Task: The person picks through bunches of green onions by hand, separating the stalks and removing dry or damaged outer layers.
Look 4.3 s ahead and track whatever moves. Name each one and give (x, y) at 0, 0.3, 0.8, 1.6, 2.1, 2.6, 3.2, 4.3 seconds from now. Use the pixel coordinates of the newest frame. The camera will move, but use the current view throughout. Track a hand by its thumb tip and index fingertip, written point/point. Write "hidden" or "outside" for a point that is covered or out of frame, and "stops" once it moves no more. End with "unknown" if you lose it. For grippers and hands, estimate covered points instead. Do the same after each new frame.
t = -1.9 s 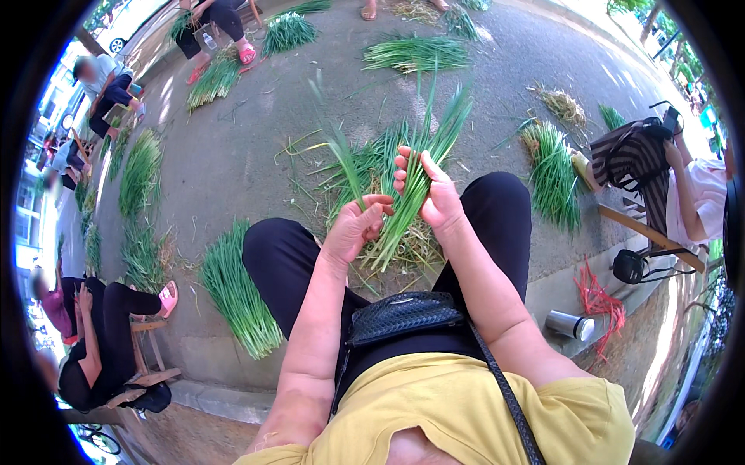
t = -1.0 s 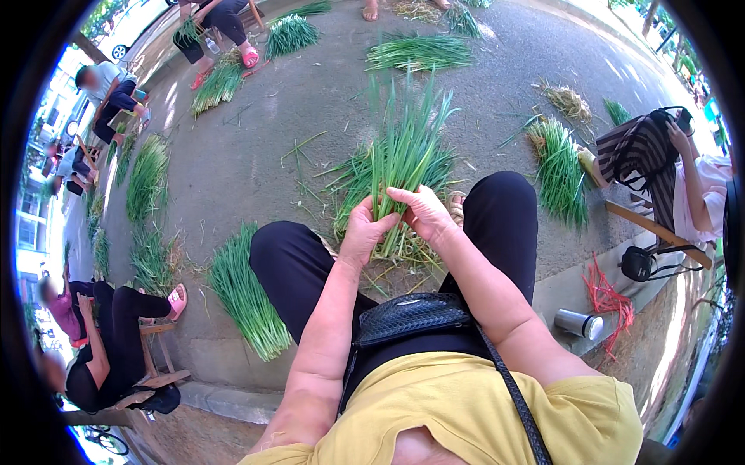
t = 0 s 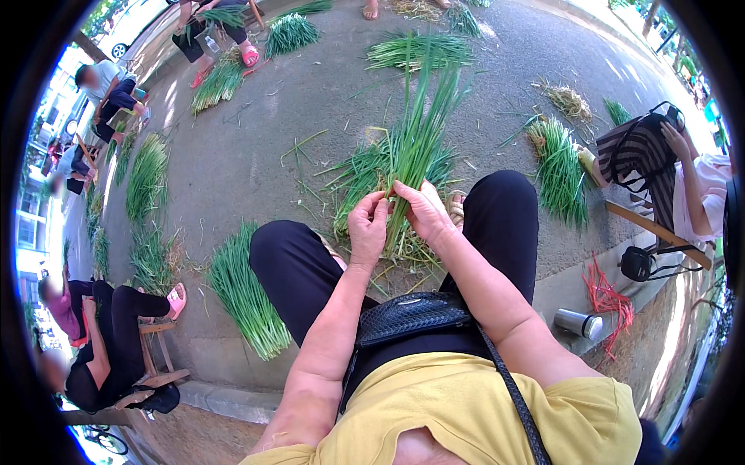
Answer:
bunch of green onions: (413, 157) (409, 165) (413, 149) (454, 156) (462, 155) (404, 154) (416, 171) (375, 163)
left hand: (384, 198)/(386, 190) (381, 200)/(381, 200) (367, 200)/(367, 199) (363, 200)/(355, 186) (381, 211)/(382, 210) (401, 205)/(406, 210) (389, 205)/(396, 197) (377, 201)/(381, 202)
right hand: (396, 184)/(396, 178) (387, 192)/(393, 188) (387, 189)/(393, 183) (432, 159)/(436, 156) (446, 152)/(449, 148) (391, 190)/(395, 184) (408, 174)/(405, 176) (379, 202)/(379, 198)

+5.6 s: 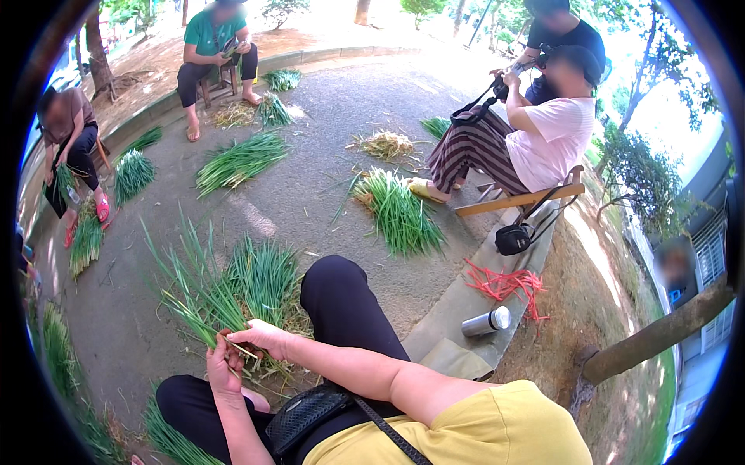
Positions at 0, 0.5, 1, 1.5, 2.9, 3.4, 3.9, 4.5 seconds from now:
bunch of green onions: (213, 308) (196, 332) (254, 263) (228, 306) (234, 305) (228, 311) (200, 313) (202, 311)
right hand: (229, 337)/(228, 340) (231, 343)/(235, 339) (248, 312)/(247, 301) (234, 337)/(243, 343) (238, 330)/(245, 337) (230, 337)/(238, 342) (226, 343)/(226, 353) (225, 339)/(225, 344)

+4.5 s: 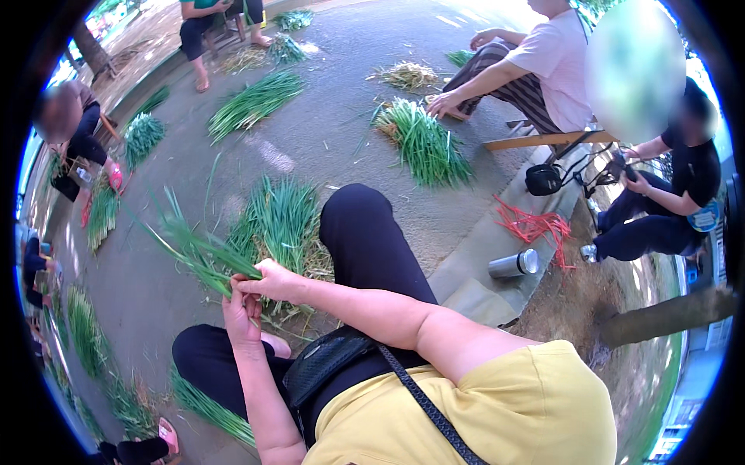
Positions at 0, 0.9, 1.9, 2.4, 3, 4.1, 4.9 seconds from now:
bunch of green onions: (213, 258) (267, 232) (224, 261) (209, 283) (227, 259) (219, 283) (251, 234)
left hand: (231, 281)/(241, 278) (220, 280)/(227, 274) (221, 278)/(236, 264) (208, 287)/(217, 276) (224, 286)/(245, 276) (194, 299)/(200, 287) (238, 277)/(252, 273)
right hand: (237, 286)/(238, 290) (258, 227)/(245, 240) (254, 263)/(256, 259) (243, 295)/(252, 300) (243, 292)/(237, 281) (251, 295)/(252, 294) (254, 251)/(253, 254)

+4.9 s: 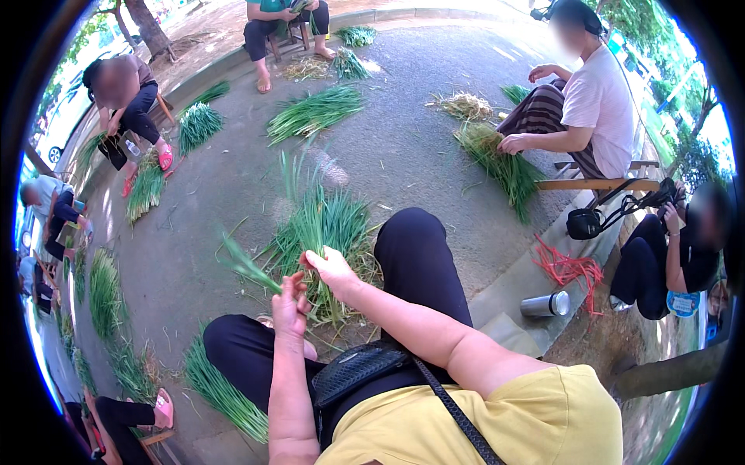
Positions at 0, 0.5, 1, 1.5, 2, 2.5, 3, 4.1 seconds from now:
bunch of green onions: (305, 238) (308, 241) (300, 246) (282, 256) (263, 274) (256, 276) (254, 285) (246, 277)
left hand: (285, 276)/(299, 275) (310, 280)/(310, 279) (303, 281)/(303, 272) (284, 276)/(282, 268) (283, 276)/(284, 263) (265, 276)/(261, 264) (263, 279)/(261, 268) (274, 278)/(268, 273)
right hand: (306, 255)/(304, 258) (306, 255)/(301, 254) (304, 271)/(304, 263) (317, 257)/(314, 252) (308, 252)/(309, 252) (296, 288)/(301, 292) (296, 303)/(298, 302) (313, 266)/(312, 273)

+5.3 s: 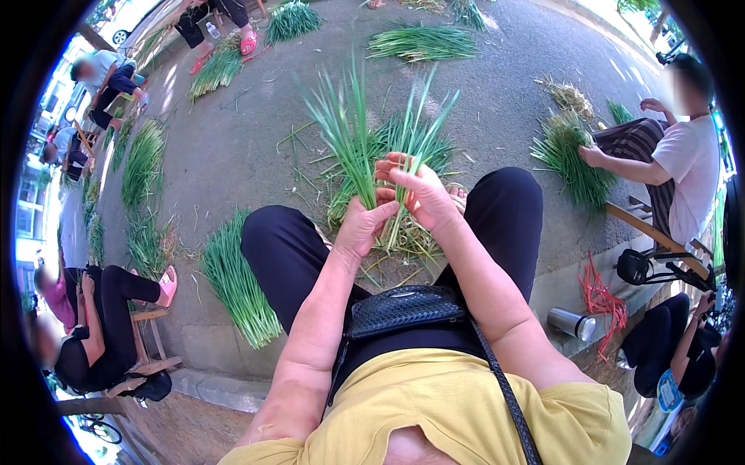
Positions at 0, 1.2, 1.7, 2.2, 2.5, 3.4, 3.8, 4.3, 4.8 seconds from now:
bunch of green onions: (359, 163) (338, 167) (364, 166) (334, 165) (329, 163) (423, 171) (459, 157) (455, 159) (462, 155)
left hand: (395, 202)/(395, 194) (368, 185)/(376, 178) (392, 195)/(396, 194) (366, 183)/(369, 184) (364, 181)/(367, 180) (388, 216)/(386, 214) (395, 204)/(395, 196) (357, 190)/(381, 191) (400, 209)/(408, 221)
right hand: (399, 168)/(390, 157) (420, 159)/(403, 162) (407, 162)/(387, 163) (368, 196)/(368, 195) (378, 190)/(374, 195) (391, 179)/(397, 176) (441, 148)/(431, 159) (417, 157)/(409, 161) (435, 151)/(420, 164)

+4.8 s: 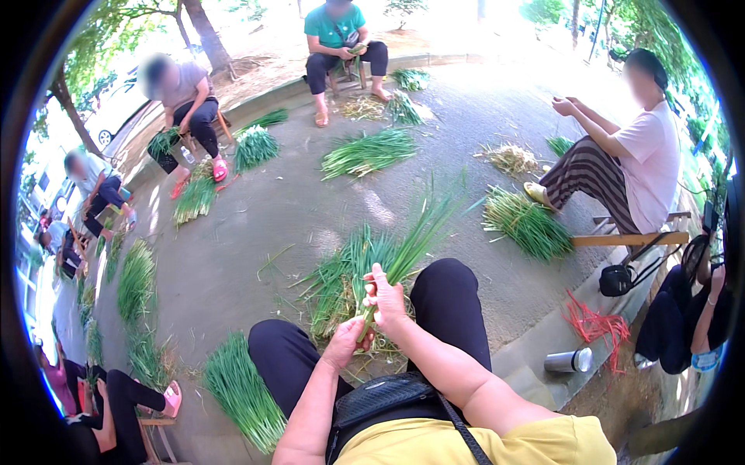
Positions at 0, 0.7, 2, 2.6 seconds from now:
bunch of green onions: (402, 262) (394, 258) (358, 284) (353, 286)
left hand: (362, 319)/(371, 326) (373, 329)/(378, 327) (359, 315)/(369, 324) (359, 329)/(364, 327)
right hand: (377, 265)/(368, 278) (374, 266)/(369, 280) (360, 294)/(354, 299) (357, 316)/(355, 312)

